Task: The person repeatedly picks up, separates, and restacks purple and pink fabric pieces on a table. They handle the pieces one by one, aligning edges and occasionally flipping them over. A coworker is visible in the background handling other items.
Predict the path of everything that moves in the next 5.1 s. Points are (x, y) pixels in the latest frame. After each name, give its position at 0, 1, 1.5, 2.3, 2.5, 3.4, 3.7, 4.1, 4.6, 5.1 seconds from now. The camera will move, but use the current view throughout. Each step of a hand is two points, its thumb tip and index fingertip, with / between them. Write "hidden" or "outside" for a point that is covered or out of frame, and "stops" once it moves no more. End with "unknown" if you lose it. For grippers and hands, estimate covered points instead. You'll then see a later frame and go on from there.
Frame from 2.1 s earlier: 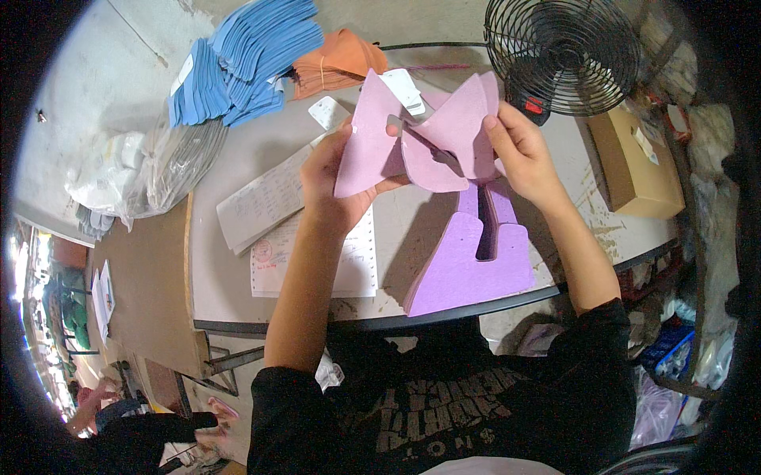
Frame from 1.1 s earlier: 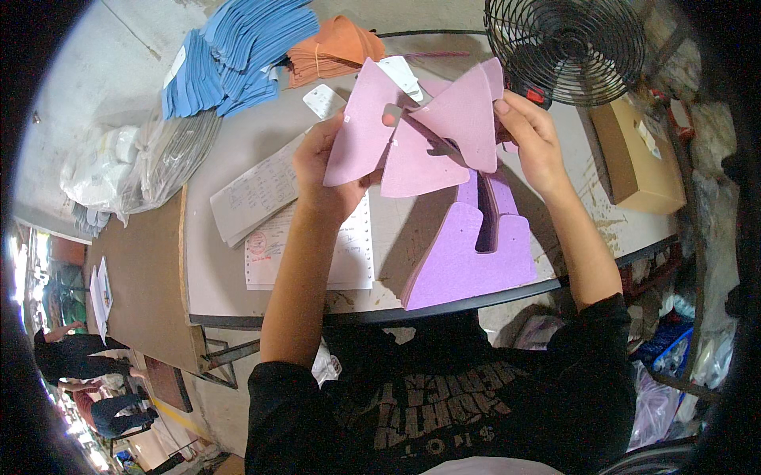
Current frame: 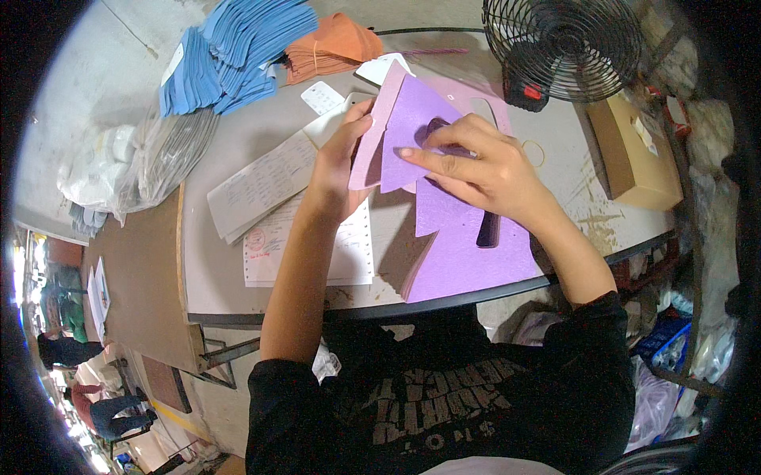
purple and pink fabric cutouts with long prongs: (402, 128) (402, 125) (409, 126) (337, 92) (334, 104) (369, 112) (496, 203) (497, 237) (494, 239) (475, 251)
purple and pink notched fabric cutouts: (442, 204) (438, 205) (428, 215) (466, 119) (460, 124) (454, 104) (499, 67) (506, 75) (490, 88) (493, 92)
left hand: (364, 114)/(389, 99) (379, 119)/(389, 101) (400, 141)/(392, 109) (318, 111)/(325, 95) (286, 109)/(319, 93) (390, 136)/(361, 83) (478, 277)/(515, 225) (480, 260)/(513, 215) (467, 275)/(510, 224) (464, 275)/(499, 227)
right hand: (435, 172)/(408, 152) (452, 182)/(416, 163) (441, 228)/(393, 191) (480, 115)/(481, 96) (474, 114)/(477, 81) (460, 129)/(458, 109) (506, 88)/(506, 72) (524, 92)/(526, 63) (512, 105)/(513, 68) (514, 105)/(514, 66)

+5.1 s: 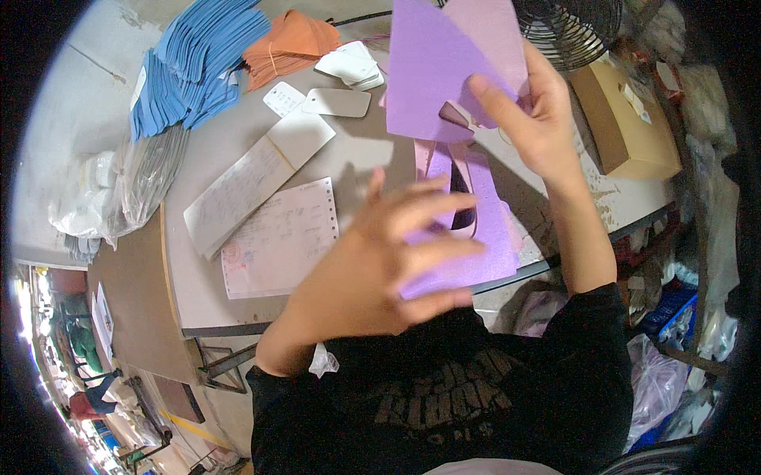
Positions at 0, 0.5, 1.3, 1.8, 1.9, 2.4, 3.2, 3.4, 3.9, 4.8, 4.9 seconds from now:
thick stack of purple and pink fabric pieces: (487, 273) (487, 273) (487, 273) (487, 273) (487, 273) (442, 255) (468, 250) (472, 251) (463, 203) (457, 190) (455, 184)
purple and pink notched fabric cutouts: (449, 69) (395, 109) (376, 134) (450, 243) (448, 240) (438, 251) hidden hidden hidden hidden hidden
left hand: (435, 275)/(468, 221) (374, 139)/(343, 111) (361, 152)/(331, 109) (410, 266)/(401, 182) (428, 283)/(402, 183) (438, 293)/(408, 202) (456, 286)/(422, 226) (458, 290)/(417, 206) (453, 247)/(398, 148) (450, 243)/(390, 134) (449, 238)/(389, 136)
right hand: (475, 80)/(473, 37) (447, 94)/(411, 96) (418, 146)/(405, 115) (459, 217)/(441, 183) (465, 217)/(454, 170) (474, 279)/(467, 229) (498, 269)/(501, 209) (500, 268)/(512, 193) (515, 219)/(489, 144) (540, 170)/(476, 139) (539, 170)/(476, 139)

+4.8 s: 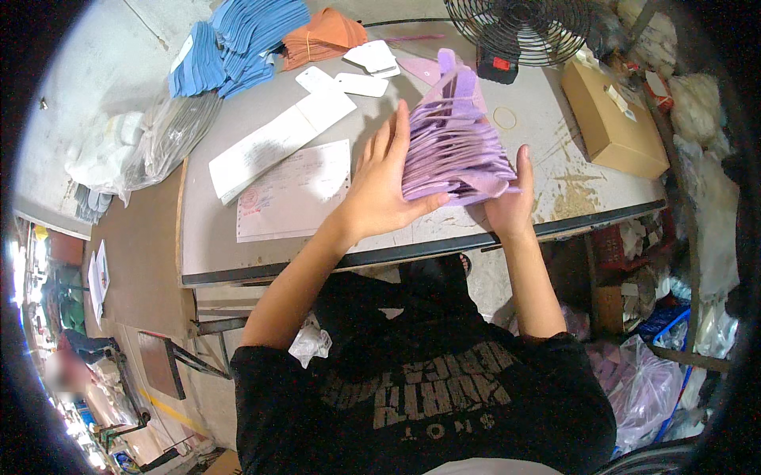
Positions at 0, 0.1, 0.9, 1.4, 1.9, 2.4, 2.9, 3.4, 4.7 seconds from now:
thick stack of purple and pink fabric pieces: (454, 148) (453, 144) (450, 153) (463, 158) (458, 138) (374, 86) (403, 102) (411, 94) (375, 102)
left hand: (448, 200)/(403, 103) (447, 194)/(402, 106) (443, 192)/(403, 135) (449, 211)/(415, 134) (445, 187)/(408, 128) (380, 129)/(350, 87) (398, 147)/(360, 94) (403, 144)/(361, 98) (381, 119)/(344, 92)
right hand: (525, 140)/(473, 119) (524, 141)/(474, 119) (461, 250)/(477, 137) (457, 213)/(462, 164) (450, 185)/(460, 130) (382, 131)/(393, 72) (416, 145)/(403, 97) (418, 137)/(413, 92) (403, 89)/(410, 87)

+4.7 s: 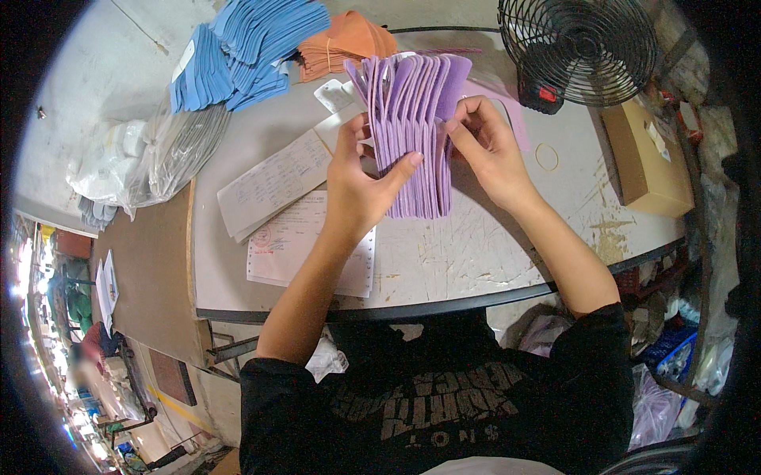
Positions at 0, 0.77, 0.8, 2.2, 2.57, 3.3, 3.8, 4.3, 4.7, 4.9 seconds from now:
thick stack of purple and pink fabric pieces: (410, 137) (414, 137) (414, 136) (414, 134) (415, 134) (424, 136) (427, 136) (430, 136) (422, 116) (421, 123)
left hand: (417, 157)/(373, 119) (417, 157)/(377, 121) (417, 156)/(377, 121) (422, 157)/(384, 116) (419, 155)/(384, 117) (411, 142)/(385, 115) (400, 136)/(389, 120) (405, 140)/(396, 126) (445, 186)/(384, 119) (444, 184)/(379, 119)
right hand: (445, 124)/(451, 120) (446, 116)/(453, 106) (446, 115)/(454, 104) (430, 118)/(443, 102) (424, 121)/(436, 104) (420, 116)/(435, 103) (426, 117)/(436, 107) (418, 119)/(440, 109) (418, 132)/(429, 116) (425, 138)/(426, 122)

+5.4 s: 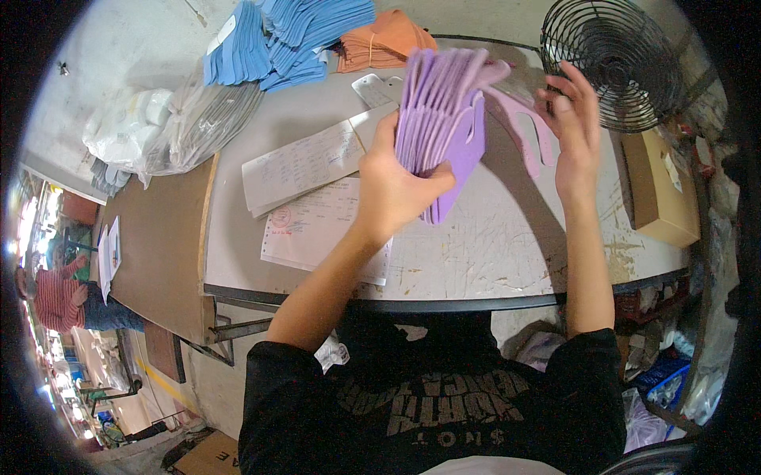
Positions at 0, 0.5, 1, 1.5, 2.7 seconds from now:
thick stack of purple and pink fabric pieces: (442, 128) (466, 142) (473, 147) (439, 134) (471, 207)
yellow rubber band: (573, 172) (574, 171) (574, 169) (538, 138) (569, 161)
left hand: (446, 168)/(410, 114) (451, 200)/(438, 114) (459, 191)/(431, 140) (421, 164)/(428, 136) (457, 205)/(458, 187)
right hand: (545, 105)/(552, 71) (479, 201)/(471, 136) (573, 169)/(579, 152) (544, 158)/(541, 143) (639, 130)/(547, 93)

